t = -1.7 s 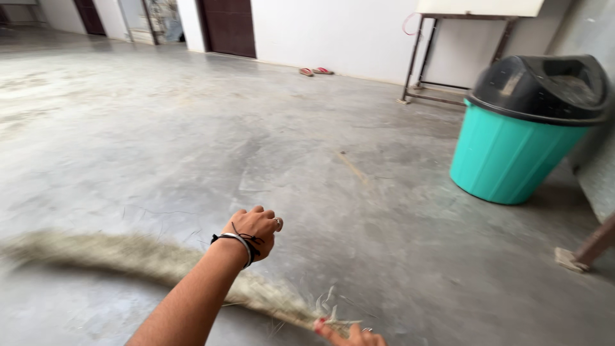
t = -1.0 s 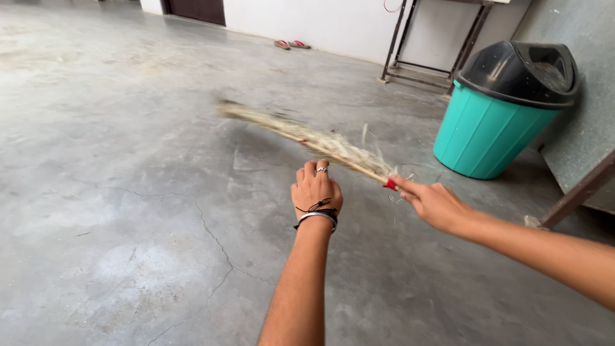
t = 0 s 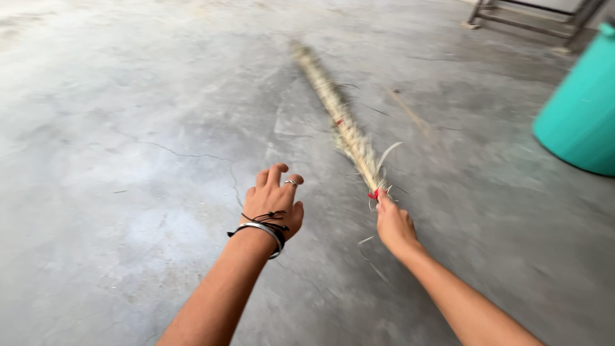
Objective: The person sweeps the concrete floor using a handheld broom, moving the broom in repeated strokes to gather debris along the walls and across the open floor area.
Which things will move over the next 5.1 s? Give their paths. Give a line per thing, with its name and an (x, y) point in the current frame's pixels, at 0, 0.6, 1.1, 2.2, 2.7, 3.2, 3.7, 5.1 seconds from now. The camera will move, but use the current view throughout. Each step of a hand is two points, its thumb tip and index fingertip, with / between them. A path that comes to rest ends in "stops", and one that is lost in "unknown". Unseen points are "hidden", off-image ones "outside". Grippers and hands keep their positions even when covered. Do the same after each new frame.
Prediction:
dried palm-leaf broom: (338, 123) (180, 155) (314, 103) (128, 91) (274, 89) (263, 49) (121, 63) (159, 58)
left hand: (296, 209)/(298, 184) (289, 161)/(290, 150) (298, 156)/(293, 159) (190, 134)/(176, 132) (249, 124)/(246, 143) (237, 113)/(234, 98) (158, 112)/(139, 109) (186, 101)/(171, 95)
right hand: (378, 209)/(379, 191) (276, 218)/(264, 214) (347, 173)/(341, 169) (276, 91)/(281, 93) (292, 101)/(299, 95) (265, 59)/(270, 49) (266, 69)/(265, 63) (264, 47)/(263, 45)

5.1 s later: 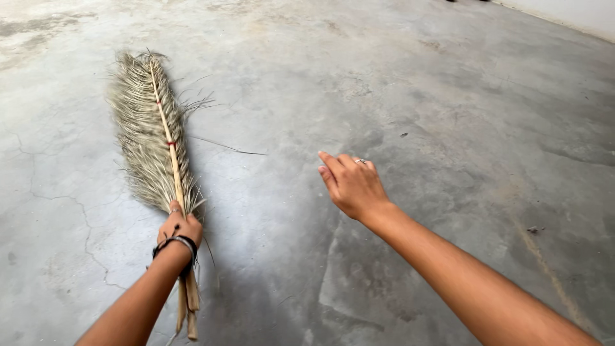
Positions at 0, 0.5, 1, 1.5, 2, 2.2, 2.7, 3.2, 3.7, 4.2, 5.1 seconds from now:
dried palm-leaf broom: (161, 144) (338, 124) (526, 135) (288, 47) (311, 60) (363, 73) (396, 78) (234, 24) (249, 50) (342, 62) (301, 12)
left hand: (191, 213)/(173, 197) (298, 179)/(297, 167) (369, 156)/(385, 141) (271, 102)/(266, 89) (304, 93)/(303, 116) (340, 105)/(338, 113) (341, 115)/(357, 105) (237, 85)/(230, 70) (243, 95)/(238, 99) (282, 93)/(286, 98) (294, 32)/(284, 48)
right hand: (323, 170)/(322, 156) (410, 152)/(407, 141) (432, 115)/(432, 104) (398, 86)/(403, 76) (419, 99)/(428, 96) (398, 100)/(408, 97) (372, 90)/(378, 82) (318, 85)/(319, 78) (303, 75)/(303, 70) (277, 55)/(273, 46) (379, 11)/(378, 4)

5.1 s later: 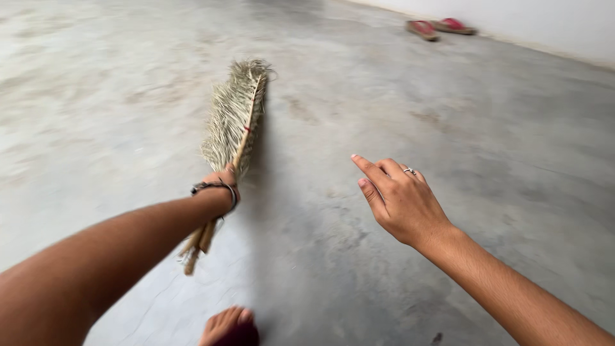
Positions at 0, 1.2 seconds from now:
dried palm-leaf broom: (240, 132) (391, 67)
left hand: (232, 164)/(223, 183) (330, 112)/(343, 96)
right hand: (363, 183)/(358, 161) (423, 122)/(427, 108)

